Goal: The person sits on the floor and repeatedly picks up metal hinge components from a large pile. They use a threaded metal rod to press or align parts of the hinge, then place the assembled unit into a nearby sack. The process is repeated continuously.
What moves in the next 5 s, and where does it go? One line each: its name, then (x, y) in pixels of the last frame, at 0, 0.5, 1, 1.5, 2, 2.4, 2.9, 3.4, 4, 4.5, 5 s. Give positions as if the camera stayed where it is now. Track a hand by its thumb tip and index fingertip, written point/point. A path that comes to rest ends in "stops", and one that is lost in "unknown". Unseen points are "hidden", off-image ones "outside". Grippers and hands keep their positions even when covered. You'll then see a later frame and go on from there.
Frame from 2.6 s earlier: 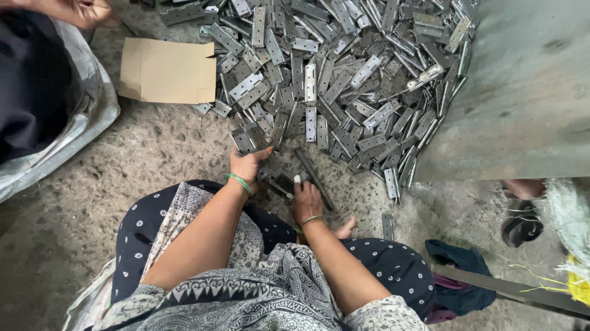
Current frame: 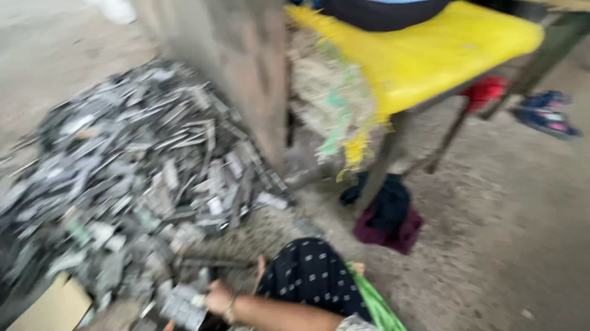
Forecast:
threaded metal rod: (218, 263) (218, 263) (199, 287) (212, 285) (209, 281) (198, 291) (183, 307) (179, 322) (182, 302) (172, 312) (198, 284)
stack of metal hinges: hidden outside outside outside (194, 320) (194, 319) (196, 319) (189, 322) (196, 321) (199, 319) (191, 320)
steel hinge: (184, 307) (178, 317) hidden hidden hidden hidden hidden hidden hidden hidden hidden
right hand: (193, 304)/(192, 299) (191, 325)/(185, 316) (202, 295)/(200, 288) (233, 287)/(227, 279) (216, 289)/(223, 285) (212, 315)/(205, 304) (205, 327)/(196, 308) (213, 327)/(204, 316) (213, 315)/(206, 304) (211, 323)/(201, 314) (222, 288)/(220, 275)

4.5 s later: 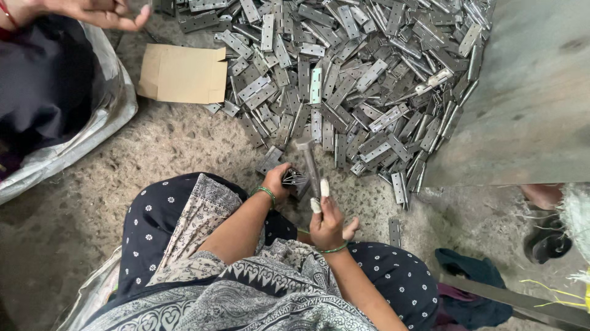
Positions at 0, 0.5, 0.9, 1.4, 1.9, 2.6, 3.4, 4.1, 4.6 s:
threaded metal rod: (313, 170) (330, 169) (320, 167) (311, 170) (323, 163) stops
left hand: (293, 189)/(293, 168) (295, 188)/(290, 168) (297, 181)/(280, 162) (291, 176)/(283, 167) outside outside/(450, 222) outside/(449, 231) outside/(434, 234) outside/(436, 235)
right hand: (316, 207)/(319, 194) (333, 190)/(341, 180) (327, 189)/(338, 177) (317, 178)/(320, 169) (316, 160)/(321, 147) (438, 284)/(463, 267) (386, 289)/(383, 289) (380, 308)/outside (378, 310)/(402, 328)

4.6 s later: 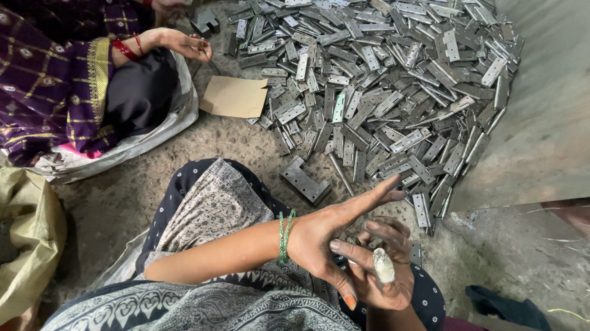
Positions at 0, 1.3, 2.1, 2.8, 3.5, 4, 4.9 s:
left hand: (340, 309)/(386, 180) (361, 284)/(386, 175) (354, 282)/(384, 175) stops
right hand: (348, 255)/(356, 252) (394, 245)/(417, 241) (368, 264)/(359, 259) (367, 260)/(358, 252) (370, 262)/(349, 245) (367, 252)/(345, 241) (365, 245)/(345, 237)

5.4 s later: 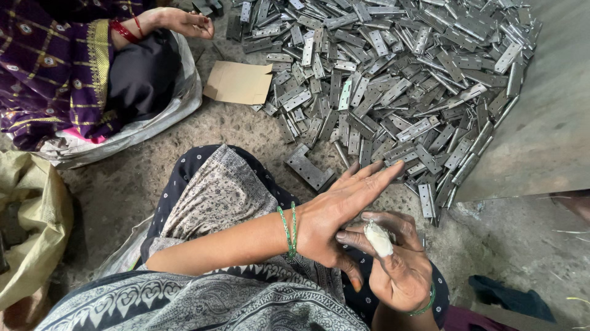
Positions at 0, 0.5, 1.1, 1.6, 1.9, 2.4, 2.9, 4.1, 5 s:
steel hinge: hidden hidden hidden (370, 158) (370, 158) (370, 158) (370, 158) (360, 162) (339, 182)
left hand: (352, 288)/(394, 169) (355, 270)/(393, 163) (345, 261)/(386, 168) (339, 219)/(344, 140) (319, 175)/(322, 135) (299, 147)/(295, 134) (307, 160)/(307, 147) (310, 162)/(308, 151) (310, 167)/(309, 154)
right hand: (376, 245)/(352, 232) (370, 252)/(347, 237) (362, 251)/(346, 244) (427, 191)/(449, 164) (450, 194)/(467, 176) (397, 179)/(405, 175) (361, 176)/(379, 169) (369, 181)/(363, 178) (341, 194)/(346, 191)

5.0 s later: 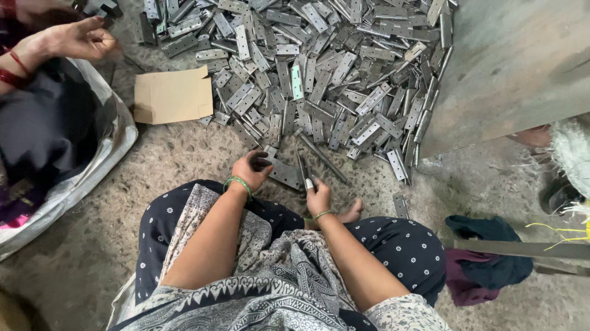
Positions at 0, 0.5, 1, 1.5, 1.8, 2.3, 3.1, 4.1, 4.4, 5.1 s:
steel hinge: (303, 172) (297, 172) (289, 173) (275, 167) (278, 169) (278, 169) (299, 152) (291, 169) (286, 169) (285, 170)
left hand: (271, 169)/(266, 155) (272, 174)/(267, 161) (281, 181)/(270, 164) (277, 173)/(270, 165) (278, 173)/(270, 163) (277, 175)/(272, 161) (264, 160)/(255, 151) stops
right hand: (308, 182)/(312, 178) (303, 186)/(306, 182) (298, 185)/(299, 181) (286, 186)/(288, 179) (290, 182)/(287, 179) (297, 184)/(289, 182) (315, 169)/(314, 161) (304, 175)/(300, 164) (301, 178)/(296, 167) (300, 177)/(296, 167)

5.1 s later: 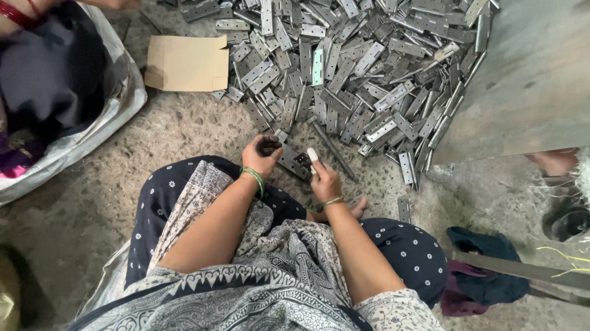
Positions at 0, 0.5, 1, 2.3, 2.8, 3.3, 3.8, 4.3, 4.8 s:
steel hinge: (303, 161) (302, 162) (305, 151) (300, 161) (299, 164) (290, 159) (287, 146) (280, 150) (274, 148)
steel hinge: hidden hidden hidden hidden hidden hidden hidden (375, 142) (392, 129)
left hand: (280, 150)/(275, 141) (283, 154)/(279, 142) (288, 158)/(285, 145) (286, 159)/(284, 148) (293, 171)/(290, 150) (284, 154)/(283, 150) (288, 149)/(286, 145) (279, 146)/(280, 139) (278, 146)/(283, 141)
right hand: (317, 170)/(315, 159) (313, 174)/(309, 161) (320, 170)/(319, 162) (314, 176)/(310, 165) (316, 171)/(315, 160) (338, 152)/(341, 143) (379, 138)/(390, 145) (375, 140)/(380, 141) (391, 146)/(380, 136)

